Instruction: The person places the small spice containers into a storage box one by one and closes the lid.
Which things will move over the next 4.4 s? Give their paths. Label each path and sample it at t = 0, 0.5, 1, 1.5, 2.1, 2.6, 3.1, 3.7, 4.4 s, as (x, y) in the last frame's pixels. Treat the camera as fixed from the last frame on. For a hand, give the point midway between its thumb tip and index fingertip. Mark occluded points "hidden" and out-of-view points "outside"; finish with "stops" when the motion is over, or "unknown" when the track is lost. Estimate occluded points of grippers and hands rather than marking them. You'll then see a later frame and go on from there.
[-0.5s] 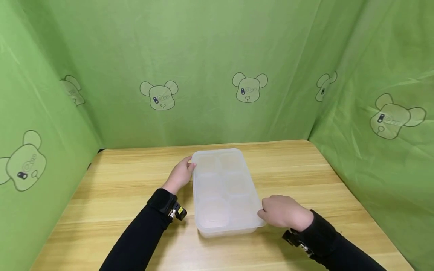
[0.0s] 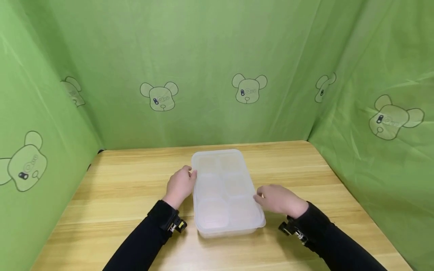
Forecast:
left hand: (204, 169) (205, 177) (203, 174) (206, 179) (206, 179) (206, 178) (205, 181) (205, 203) (208, 215)
right hand: (266, 198) (259, 176) (257, 173) (255, 174) (256, 174) (256, 175) (258, 178) (256, 161) (251, 153)

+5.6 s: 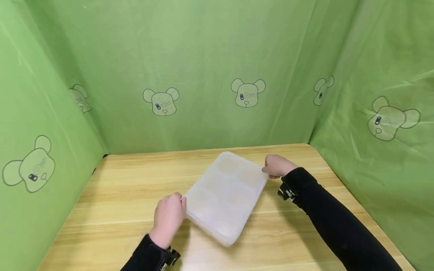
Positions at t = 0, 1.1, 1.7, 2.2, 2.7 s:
left hand: (195, 200) (196, 169) (195, 169) (195, 185) (194, 184)
right hand: (276, 171) (283, 193) (282, 192) (276, 179) (276, 178)

